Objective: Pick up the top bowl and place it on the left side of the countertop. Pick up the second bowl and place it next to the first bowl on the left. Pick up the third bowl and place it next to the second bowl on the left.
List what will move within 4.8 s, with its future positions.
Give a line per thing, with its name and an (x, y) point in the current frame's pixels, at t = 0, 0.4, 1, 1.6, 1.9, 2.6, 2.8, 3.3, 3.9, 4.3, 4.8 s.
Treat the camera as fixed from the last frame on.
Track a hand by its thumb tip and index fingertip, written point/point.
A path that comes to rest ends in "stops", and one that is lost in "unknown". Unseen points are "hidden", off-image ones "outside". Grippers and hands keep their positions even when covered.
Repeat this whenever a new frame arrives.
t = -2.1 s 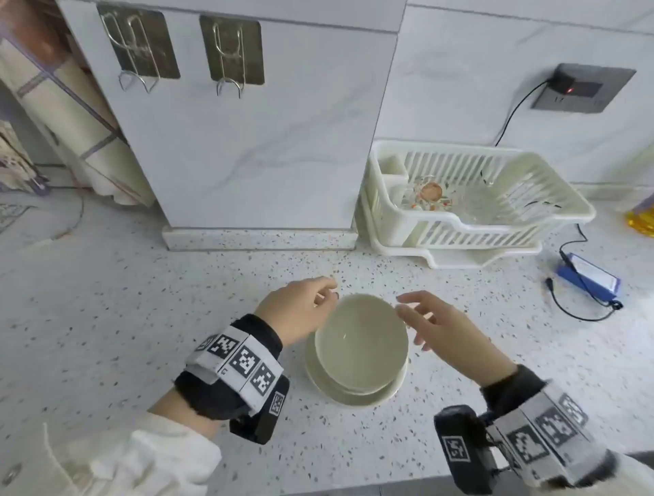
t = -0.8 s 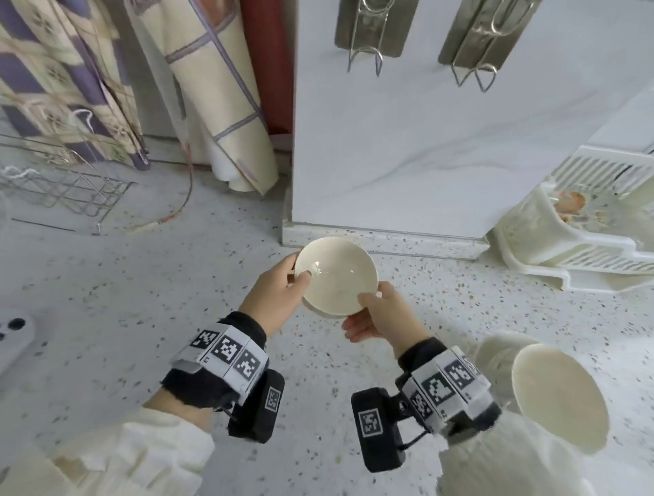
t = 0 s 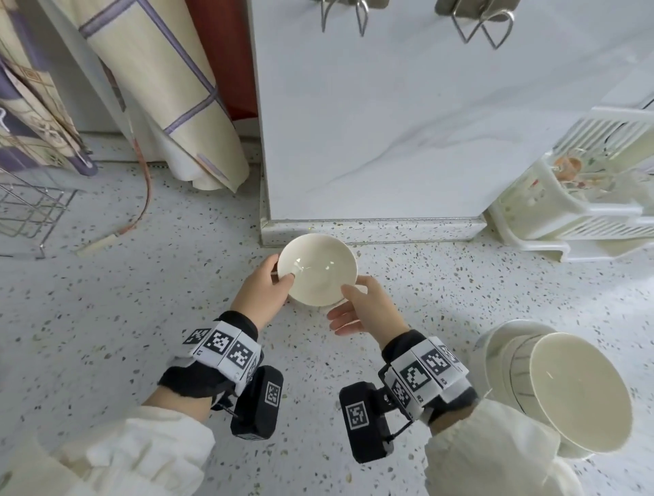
cream bowl with grid pattern: (318, 269) (328, 291) stops
cream bowl with grid pattern: (575, 393) (575, 393) (584, 397) (583, 391) (549, 342) (326, 261) (322, 262) stops
left hand: (291, 271)/(290, 253) (349, 294)/(344, 264) (557, 389)/(538, 342) (527, 381)/(521, 336) (492, 329)/(488, 286) (295, 258)/(295, 250) (291, 255)/(296, 254) (289, 258)/(293, 252) (389, 308)/(397, 286) (536, 381)/(524, 352) (538, 383)/(514, 363)
right hand: (344, 286)/(345, 277) (450, 328)/(423, 321) (610, 387)/(604, 365) (634, 385)/(602, 340) (611, 342)/(581, 297) (365, 270)/(353, 242) (361, 271)/(351, 243) (354, 269)/(348, 248) (486, 330)/(465, 321) (599, 383)/(600, 360) (632, 386)/(606, 355)

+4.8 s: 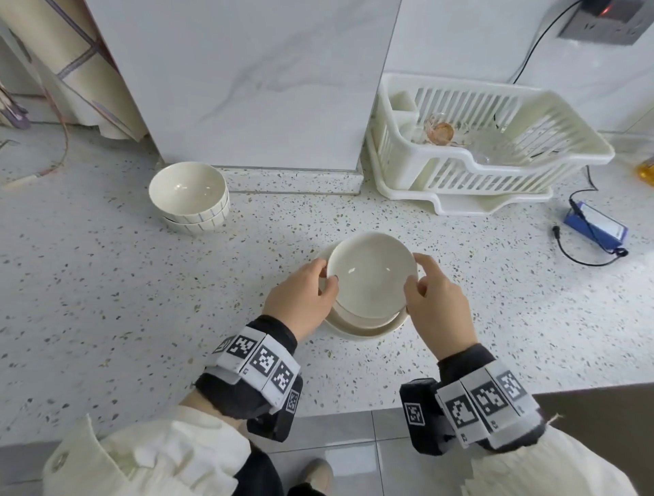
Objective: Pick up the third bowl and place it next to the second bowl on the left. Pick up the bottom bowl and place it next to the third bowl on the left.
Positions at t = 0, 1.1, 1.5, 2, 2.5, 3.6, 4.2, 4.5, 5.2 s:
small white bowl: (372, 275) (267, 211) (269, 203) (266, 213) stops
small white bowl: (366, 320) (366, 320) (366, 320) (366, 320) (362, 291) (314, 219) (271, 190) stops
left hand: (335, 272)/(333, 266) (249, 216)/(251, 215) (253, 208)/(257, 212) (246, 214)/(241, 200) (329, 286)/(325, 260) (273, 197)/(269, 221) (251, 191)/(257, 210) (251, 197)/(258, 211) (265, 235)/(271, 251)
right hand: (412, 275)/(405, 257) (286, 225)/(296, 216) (288, 217)/(300, 212) (316, 219)/(307, 212) (388, 286)/(395, 270) (350, 215)/(346, 226) (293, 203)/(294, 203) (292, 206)/(293, 207) (328, 212)/(327, 204)

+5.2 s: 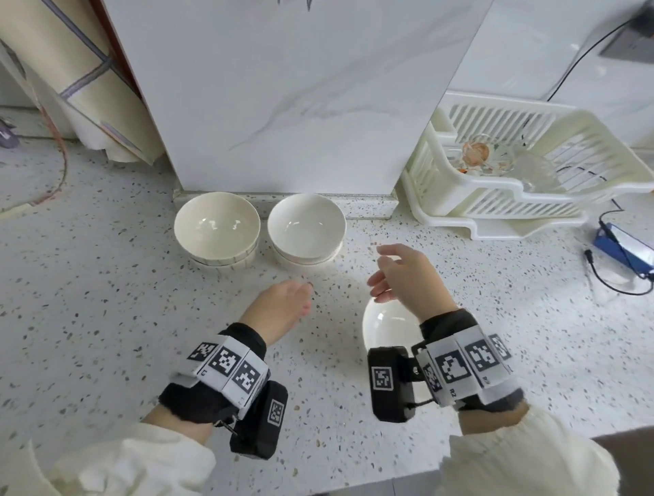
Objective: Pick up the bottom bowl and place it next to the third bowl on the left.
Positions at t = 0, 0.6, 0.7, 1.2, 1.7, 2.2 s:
large white bowl: (401, 335) (418, 339) (418, 331) (401, 254) (397, 237) (397, 238)
left hand: (311, 280)/(313, 294) (379, 336)/(370, 330) (380, 328)/(372, 322) (376, 267)/(369, 261) (372, 251)/(367, 247) (372, 261)/(367, 256)
right hand: (382, 256)/(375, 243) (472, 343)/(454, 330) (472, 334)/(451, 324) (449, 270)/(432, 267) (442, 255)/(426, 257) (446, 261)/(428, 258)

